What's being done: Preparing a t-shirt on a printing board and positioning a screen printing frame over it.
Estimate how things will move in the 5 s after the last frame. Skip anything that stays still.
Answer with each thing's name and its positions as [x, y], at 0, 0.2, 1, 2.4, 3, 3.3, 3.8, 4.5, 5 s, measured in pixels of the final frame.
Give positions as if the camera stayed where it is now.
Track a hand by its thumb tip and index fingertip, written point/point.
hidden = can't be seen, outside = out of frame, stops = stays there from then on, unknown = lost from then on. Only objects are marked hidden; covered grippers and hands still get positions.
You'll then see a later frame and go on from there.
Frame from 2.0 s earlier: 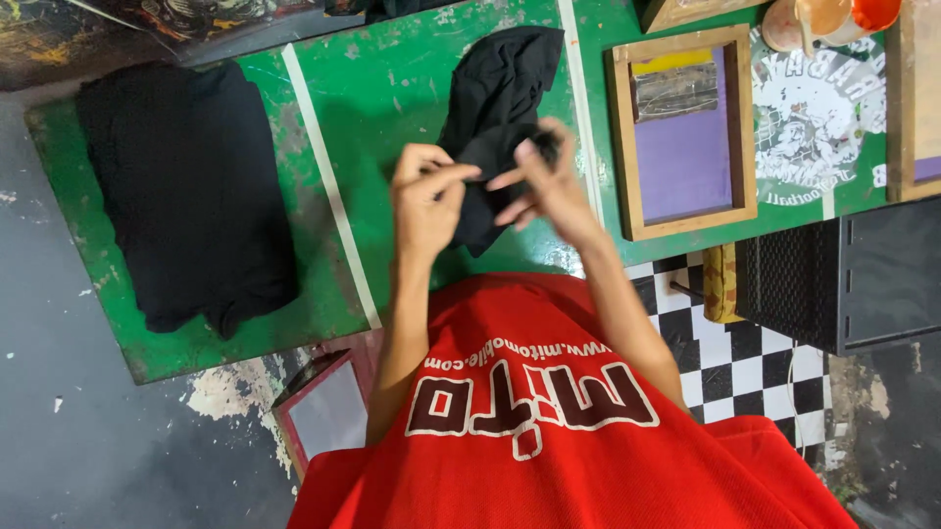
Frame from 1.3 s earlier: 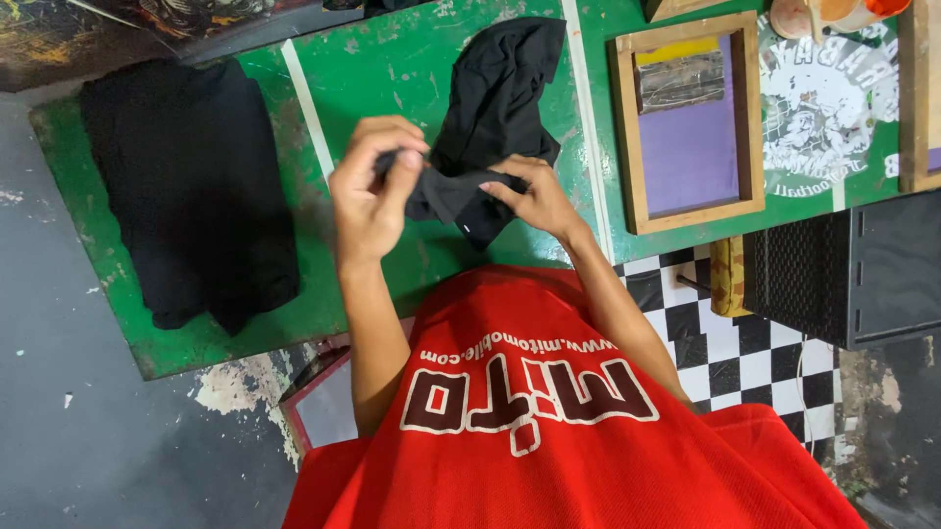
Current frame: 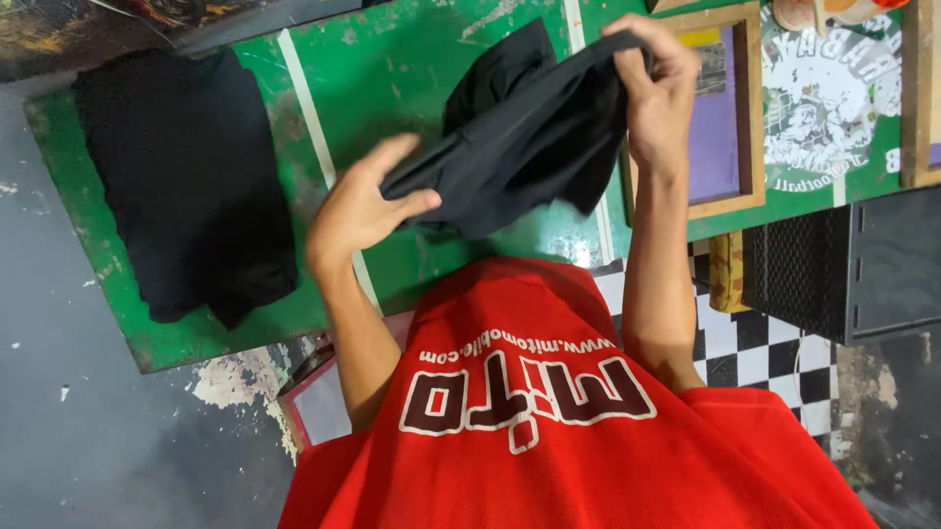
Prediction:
black t-shirt: [518, 140] [471, 154] [476, 144] [479, 165] [478, 177] [451, 172] [463, 186] [456, 187] [475, 146]
left hand: [435, 197]/[416, 138] [425, 181]/[402, 193] [419, 160]/[429, 166] [456, 166]/[460, 179] [432, 179]/[424, 191] [464, 183]/[461, 193] [433, 192]/[434, 201] [385, 88]/[385, 72] [490, 174]/[432, 118]
right hand: [618, 42]/[606, 35] [508, 131]/[536, 35] [460, 168]/[464, 78] [478, 202]/[461, 126] [605, 83]/[596, 86] [464, 205]/[456, 170] [528, 180]/[521, 158] [525, 220]/[502, 222] [513, 196]/[518, 60]

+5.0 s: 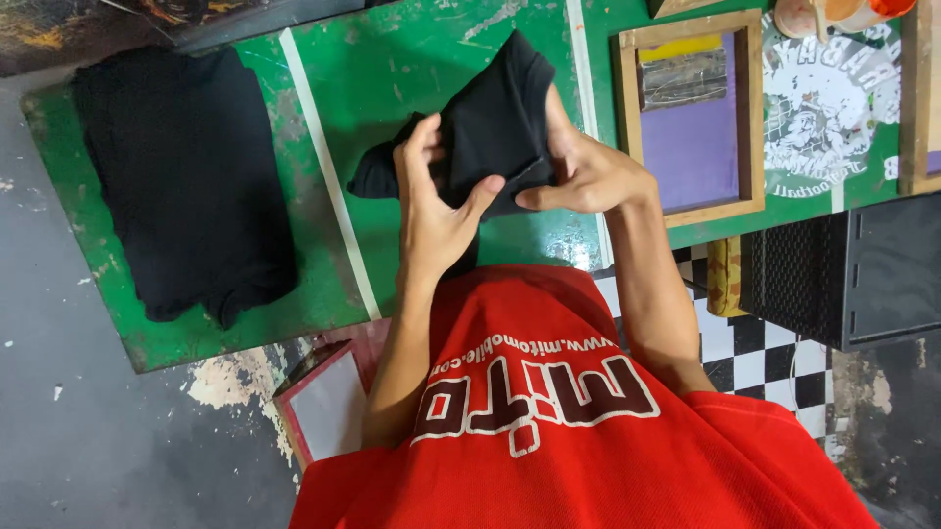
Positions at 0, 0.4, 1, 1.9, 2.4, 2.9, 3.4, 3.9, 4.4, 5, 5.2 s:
black t-shirt: [478, 147] [469, 153] [484, 179] [457, 166] [457, 173] [460, 175] [478, 167] [479, 160] [479, 159] [476, 171] [486, 175]
left hand: [494, 176]/[435, 118] [437, 164]/[435, 147] [462, 198]/[488, 186] [373, 200]/[343, 187] [413, 223]/[404, 221] [433, 200]/[444, 191] [370, 213]/[381, 213] [487, 213]/[497, 192] [485, 199]/[483, 172] [463, 189]/[455, 176] [430, 181]/[433, 166]
right hand: [516, 198]/[523, 61] [539, 118]/[555, 107] [574, 199]/[504, 219] [523, 185]/[552, 142] [546, 196]/[552, 199] [440, 221]/[459, 184] [546, 112]/[556, 94] [492, 225]/[531, 233] [490, 226]/[478, 183] [503, 167]/[495, 159] [565, 107]/[552, 108]

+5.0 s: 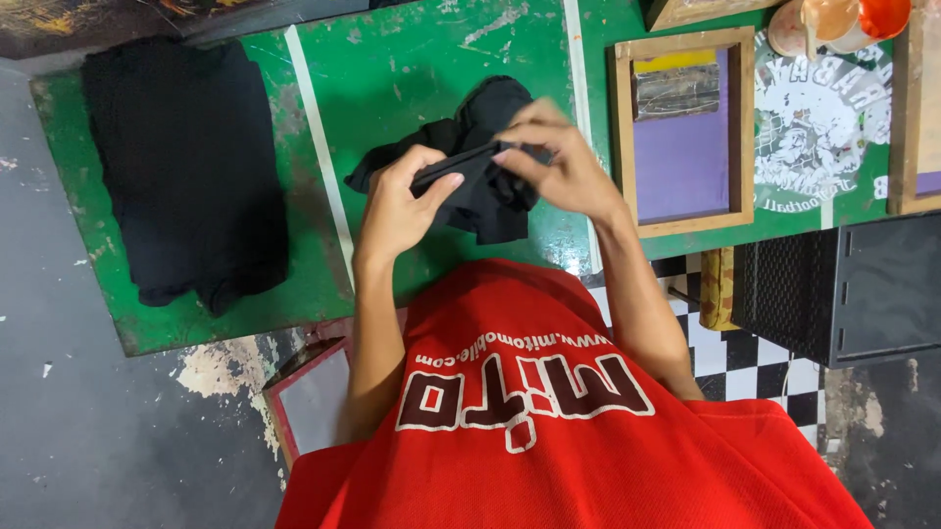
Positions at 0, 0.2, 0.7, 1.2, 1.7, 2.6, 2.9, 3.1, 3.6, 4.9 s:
black t-shirt: [470, 159] [480, 162] [482, 153] [476, 150] [479, 142] [479, 135] [487, 139] [492, 143] [466, 149] [471, 134]
left hand: [458, 177]/[450, 164] [425, 167]/[428, 153] [463, 194]/[464, 183] [446, 143]/[454, 124] [464, 159]/[418, 87] [494, 191]/[468, 108] [487, 157]/[477, 153] [484, 174]/[467, 173] [400, 147]/[401, 153] [493, 212]/[495, 178]
right hand: [497, 156]/[489, 147] [559, 96]/[546, 98] [529, 142]/[534, 125] [497, 197]/[500, 136] [532, 119]/[516, 131] [497, 177]/[491, 164] [498, 194]/[502, 187] [527, 187]/[531, 180] [508, 220]/[512, 231] [495, 202]/[501, 206]

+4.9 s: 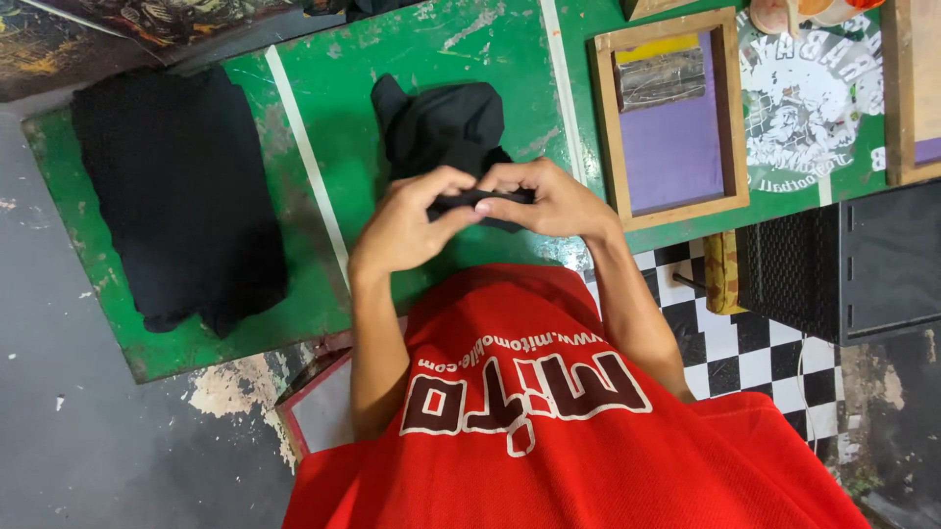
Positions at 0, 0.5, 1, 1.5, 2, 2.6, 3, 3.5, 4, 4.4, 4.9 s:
black t-shirt: [447, 143] [452, 166] [452, 140] [447, 140] [463, 145] [501, 167] [451, 177] [463, 187] [445, 190] [492, 165] [492, 162]
left hand: [475, 217]/[474, 183] [397, 237]/[395, 242] [438, 207]/[439, 216] [454, 221]/[446, 229] [448, 223]/[440, 237] [419, 284]/[412, 276] [474, 229]/[464, 228] [394, 255]/[395, 258] [438, 224]/[427, 241] [421, 254]/[377, 251] [405, 132]/[388, 87]
right hand: [477, 207]/[483, 211] [575, 141]/[572, 144] [440, 220]/[435, 166] [471, 208]/[472, 142] [541, 156]/[539, 164] [723, 45]/[713, 93] [474, 233]/[467, 200] [679, 51]/[664, 54] [470, 195]/[469, 198] [681, 38]/[671, 49] [607, 103]/[643, 66]

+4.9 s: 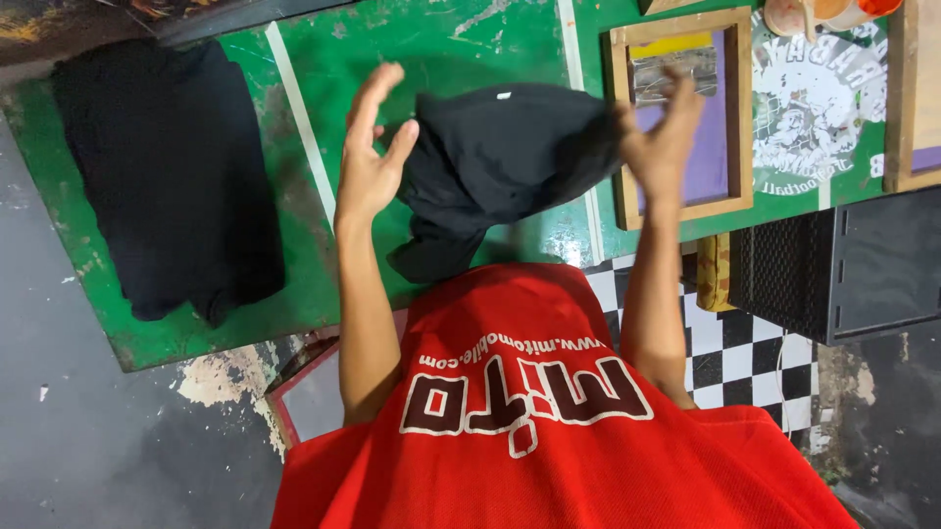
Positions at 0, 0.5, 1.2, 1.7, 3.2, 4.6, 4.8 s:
black t-shirt: [500, 159] [482, 160] [474, 216] [475, 246] [457, 148] [431, 177] [432, 168]
left hand: [413, 123]/[397, 73] [431, 229]/[407, 206] [426, 223]/[376, 201] [392, 255]/[384, 243] [306, 96]/[233, 77] [362, 261]/[358, 262] [368, 261]/[371, 263]
right hand: [621, 104]/[661, 68] [459, 217]/[461, 156] [469, 138]/[473, 99] [520, 232]/[536, 245] outside [364, 84]/[370, 77] [376, 58]/[375, 52]

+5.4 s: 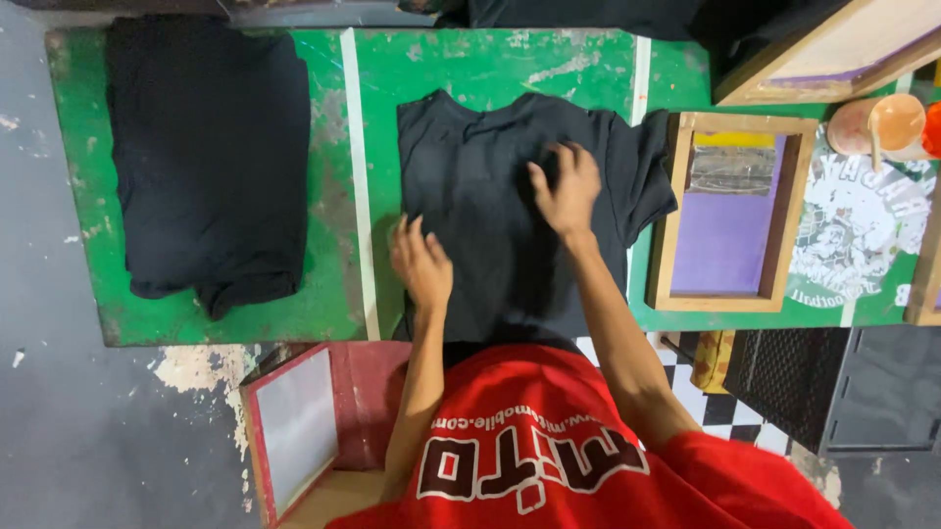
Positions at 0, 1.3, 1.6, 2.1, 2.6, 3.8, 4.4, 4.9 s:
black t-shirt: [507, 213] [518, 182] [534, 176] [543, 175] [518, 192] [513, 193] [534, 191] [536, 186]
left hand: [428, 234]/[419, 215] [437, 223]/[421, 197] [527, 96]/[526, 92] [587, 33]/[586, 17] outside [424, 304]/[406, 297] [473, 157]/[467, 135] [489, 130]/[469, 98]
right hand: [532, 164]/[551, 146] [589, 305]/[603, 306] [578, 299]/[595, 302] [604, 299]/[610, 298] [602, 330]/[609, 318] [600, 308]/[611, 305] [588, 167]/[614, 146] [569, 148]/[604, 111]

